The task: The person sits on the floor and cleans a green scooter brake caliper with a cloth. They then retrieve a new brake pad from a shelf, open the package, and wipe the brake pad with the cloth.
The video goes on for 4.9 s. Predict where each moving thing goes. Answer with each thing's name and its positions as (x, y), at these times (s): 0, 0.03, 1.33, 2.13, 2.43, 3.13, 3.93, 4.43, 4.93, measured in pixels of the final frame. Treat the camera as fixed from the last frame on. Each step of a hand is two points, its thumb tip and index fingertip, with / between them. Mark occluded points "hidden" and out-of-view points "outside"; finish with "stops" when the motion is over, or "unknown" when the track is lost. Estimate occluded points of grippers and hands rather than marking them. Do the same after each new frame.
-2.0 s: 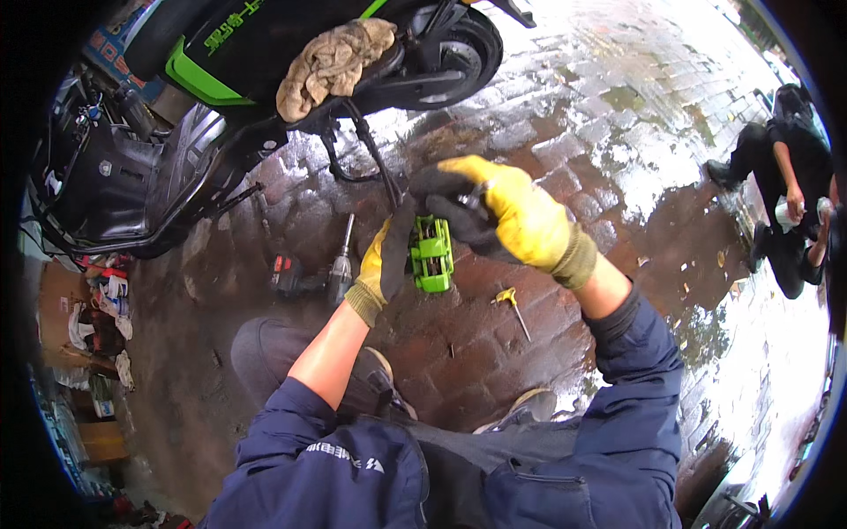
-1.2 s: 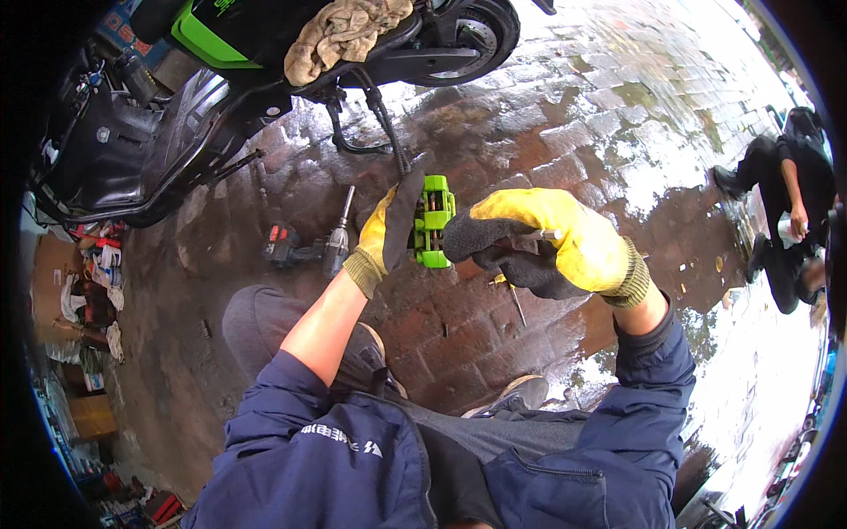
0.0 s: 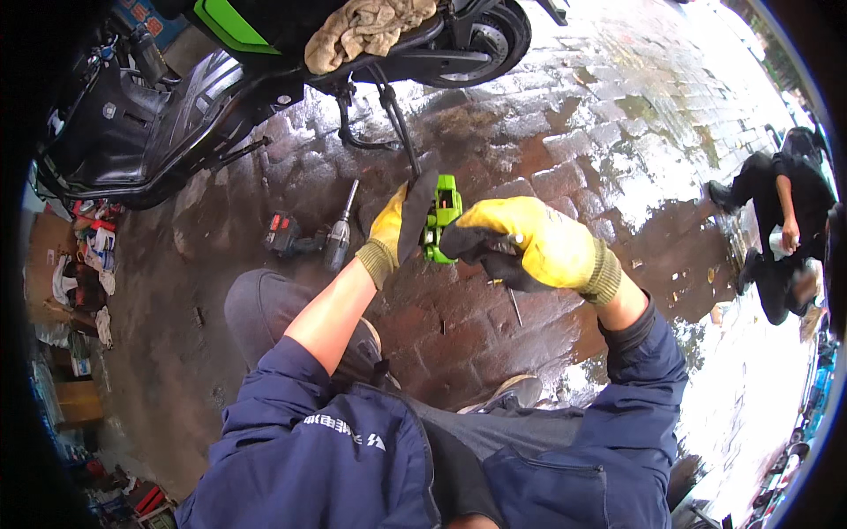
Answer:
red-handled screwdriver: (500, 242) (501, 247) (506, 182) (587, 143) (582, 167) (488, 160) (518, 220) (514, 228) (557, 184)
left hand: (424, 168)/(444, 179) (425, 168)/(445, 180) (427, 179)/(442, 181) (426, 180)/(440, 185) (423, 180)/(433, 185) (420, 185)/(428, 181) (421, 178)/(434, 184) (426, 179)/(439, 184) (422, 174)/(438, 184)
right hand: (497, 256)/(456, 237) (497, 257)/(458, 238) (490, 200)/(461, 174) (554, 154)/(537, 132) (546, 168)/(531, 147) (466, 177)/(453, 147) (496, 243)/(471, 204) (487, 250)/(460, 218) (529, 197)/(512, 171)

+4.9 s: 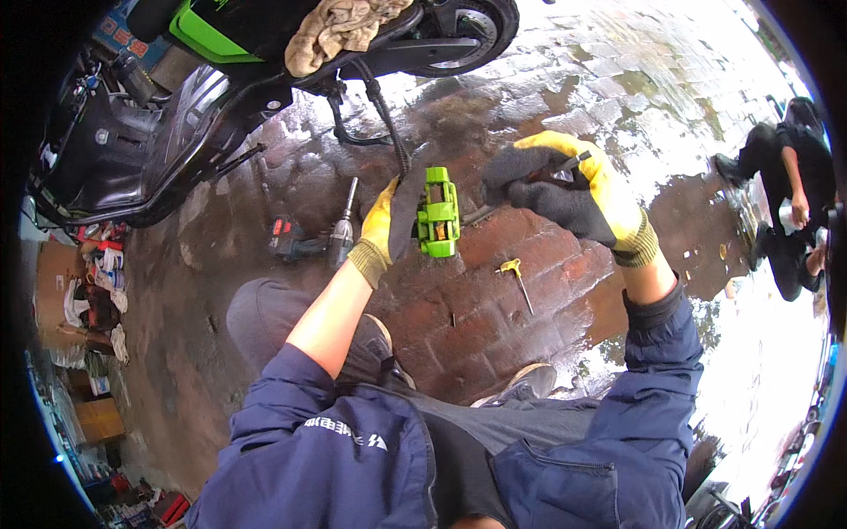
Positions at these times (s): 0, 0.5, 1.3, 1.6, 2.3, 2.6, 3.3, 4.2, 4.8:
green brake caliper: (438, 212) (434, 214) (393, 221) (360, 223) (388, 222) (367, 228) (348, 225) (348, 236) (334, 241)
red-handled screwdriver: (551, 172) (574, 172) (481, 210) (418, 275) (428, 283) (413, 298) (361, 255) (502, 191) (449, 183)
left hand: (417, 170)/(435, 179) (415, 180)/(427, 185) (366, 180)/(397, 187) (344, 203)/(359, 193) (369, 190)/(387, 189) (353, 204)/(330, 177) (349, 203)/(338, 193) (318, 202)/(343, 202) (291, 204)/(335, 200)
right hand: (522, 188)/(502, 161) (576, 136)/(556, 122) (481, 224)/(478, 216) (396, 273)/(381, 270) (388, 245)/(391, 255) (361, 250)/(375, 252) (366, 258)/(377, 253) (550, 134)/(511, 142) (495, 168)/(493, 126)

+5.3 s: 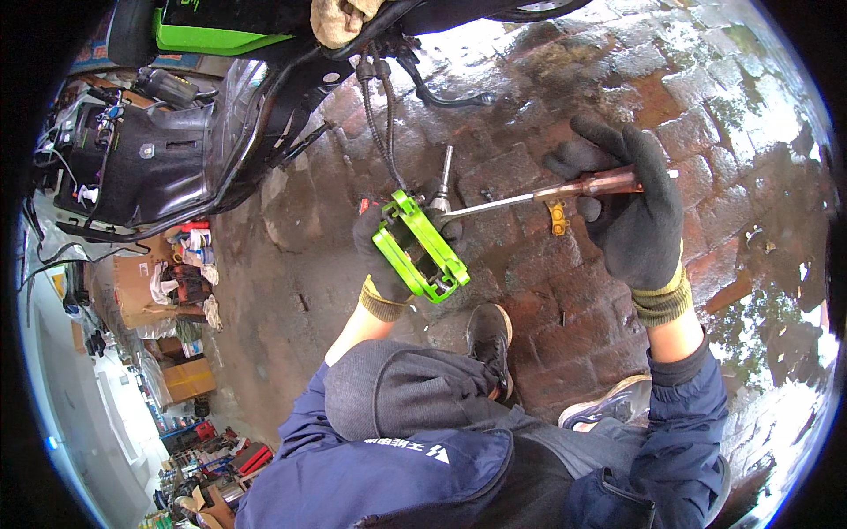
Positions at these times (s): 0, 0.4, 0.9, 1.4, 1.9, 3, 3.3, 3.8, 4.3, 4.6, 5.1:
green brake caliper: (420, 247) (439, 242) (435, 246) (431, 248) (429, 248) (411, 255) (403, 255) (398, 250) (420, 247) (430, 245) (427, 248)
red-handled screwdriver: (562, 190) (544, 197) (512, 232) (522, 228) (516, 236) (538, 248) (565, 221) (522, 243) (627, 135) (625, 126) (554, 163)
left hand: (366, 207)/(419, 197) (388, 201)/(425, 193) (382, 200)/(427, 196) (380, 202)/(431, 195) (373, 201)/(427, 197) (396, 228)/(415, 206) (372, 217)/(420, 208) (380, 202)/(436, 201) (366, 205)/(415, 197) (390, 204)/(423, 196) (384, 203)/(418, 196)
right hand: (600, 182)/(606, 117) (601, 187)/(587, 132) (558, 252)/(531, 205) (569, 270)/(550, 212) (558, 290)/(533, 232) (526, 258)/(483, 226) (550, 264)/(513, 209) (510, 245)/(469, 212) (674, 136)/(639, 98) (655, 133)/(643, 102) (583, 158)/(573, 143)

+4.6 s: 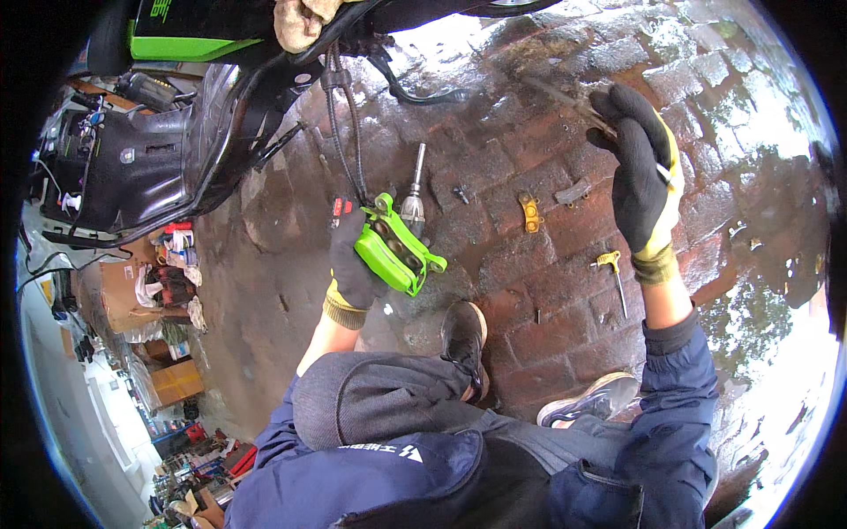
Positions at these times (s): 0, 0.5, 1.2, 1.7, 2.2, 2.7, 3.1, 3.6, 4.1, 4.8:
green brake caliper: (396, 247) (393, 250) (378, 247) (366, 245) (369, 244) (373, 245) (369, 245) stops
red-handled screwdriver: (596, 122) (524, 163) (509, 235) (483, 260) (473, 262) (480, 270) (458, 295) (466, 278) (480, 289) (474, 294)
left hand: (355, 207)/(388, 198) (349, 206)/(384, 197) (341, 215)/(377, 204) (336, 243)/(365, 191) (353, 246)/(362, 189) (350, 238)/(365, 196) (347, 242)/(359, 194) (335, 244)/(361, 198) (325, 255)/(354, 199) (346, 246)/(366, 200)
right hand: (627, 128)/(616, 97) (556, 155)/(546, 139) (565, 219)/(535, 200) (527, 289)/(496, 247) (556, 285)/(487, 256) (514, 297)/(491, 260) (504, 319)/(460, 280) (499, 296)/(474, 255) (559, 307)/(489, 276) (553, 313)/(477, 299)

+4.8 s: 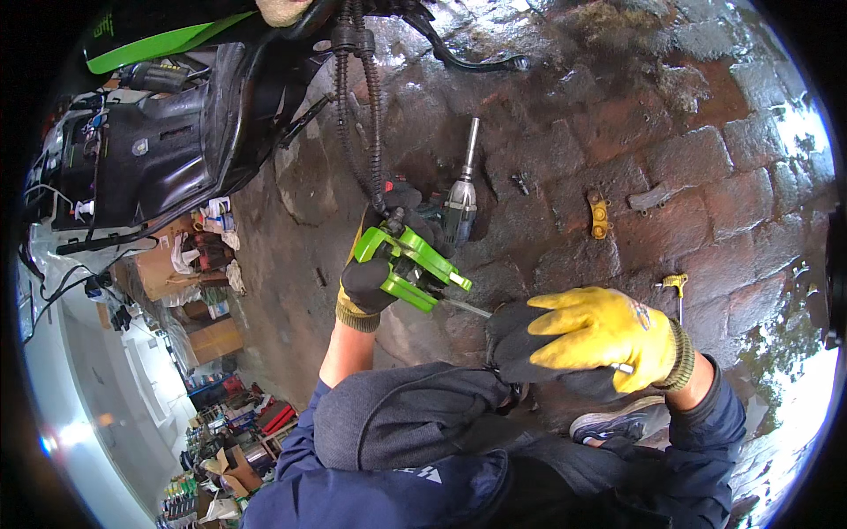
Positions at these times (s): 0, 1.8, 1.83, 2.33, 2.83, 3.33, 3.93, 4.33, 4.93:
green brake caliper: (410, 266) (427, 261) (431, 259) (428, 255) (436, 254) (451, 253) (446, 255) (450, 264) (459, 268)
red-handled screwdriver: (529, 331) (657, 188) (664, 186) (655, 181) (555, 262) (594, 288) stops
beige cleaning cloth: (283, 11) (283, 11) (283, 11) (283, 11) (283, 11) (283, 11) hidden (823, 234) (542, 291)
left hand: (381, 264)/(406, 198) (421, 234)/(436, 210) (425, 232)/(441, 209) (423, 233)/(440, 205) (406, 224)/(440, 205) (425, 225)/(451, 206) (421, 225)/(452, 205) (420, 226)/(457, 211) (433, 222)/(479, 203)
right hand: (615, 412)/(532, 358) (712, 193)/(701, 166) (711, 195)/(702, 168) (697, 186)/(686, 159) (566, 324)/(545, 309) (637, 94)/(590, 9) unknown

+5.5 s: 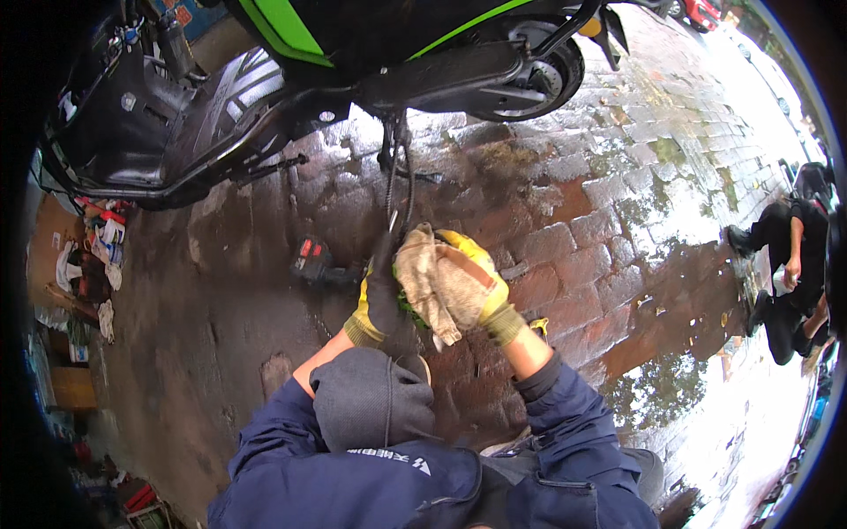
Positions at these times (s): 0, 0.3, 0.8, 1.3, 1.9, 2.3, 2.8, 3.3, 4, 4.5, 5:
green brake caliper: (410, 304) (419, 292) (435, 300) (430, 298) (415, 302) (411, 298) (404, 297) (406, 298) (395, 300) (397, 289) (428, 287)
beige cleaning cloth: (437, 282) (467, 317) (440, 255) (482, 284) (450, 277) (445, 272) (450, 315) (433, 268) (431, 289) (451, 302) (482, 294)
left hand: (393, 250)/(413, 233) (395, 246)/(417, 255) (401, 255)/(415, 242) (413, 256)/(421, 241) (400, 267)/(405, 238) (412, 294)/(393, 249) (379, 258)/(412, 264) (374, 256)/(414, 261) (370, 262)/(405, 262) (368, 259)/(416, 258) (401, 252)/(441, 256)
right hand: (429, 267)/(425, 239) (460, 307)/(447, 280) (415, 227)/(418, 203) (456, 269)/(453, 238) (449, 244)/(429, 233) (448, 239)/(422, 245) (442, 301)/(439, 279) (417, 268)/(415, 258) (422, 286)/(424, 266) (468, 292)/(439, 285) (460, 292)/(469, 261)

